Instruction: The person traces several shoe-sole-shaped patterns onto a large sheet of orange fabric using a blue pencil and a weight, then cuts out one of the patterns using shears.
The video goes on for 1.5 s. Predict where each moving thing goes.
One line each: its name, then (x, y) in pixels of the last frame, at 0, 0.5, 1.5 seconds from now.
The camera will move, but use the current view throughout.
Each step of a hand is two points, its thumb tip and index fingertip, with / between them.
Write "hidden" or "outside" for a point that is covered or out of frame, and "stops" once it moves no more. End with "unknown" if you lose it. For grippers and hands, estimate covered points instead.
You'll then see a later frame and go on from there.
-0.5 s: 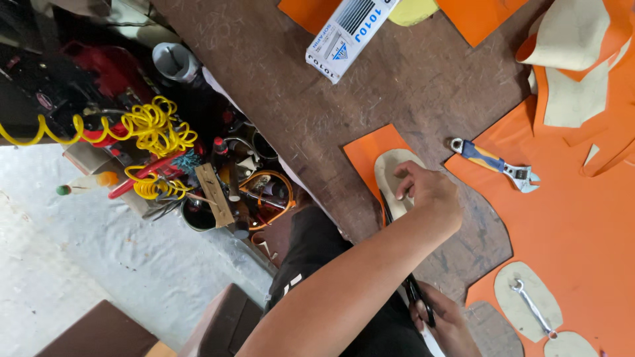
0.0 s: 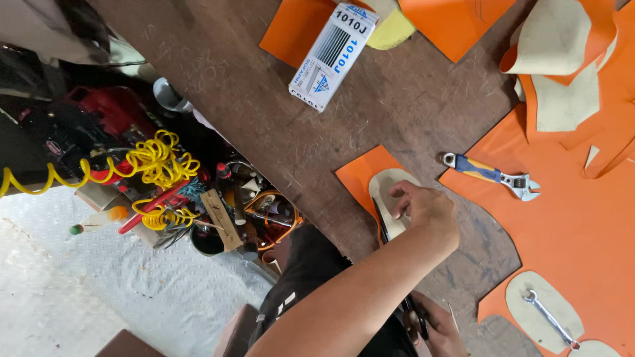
black shears: (407, 297) (396, 296) (358, 241)
right hand: (411, 313)/(403, 294) (397, 312)/(389, 293) (360, 309)/(352, 291)

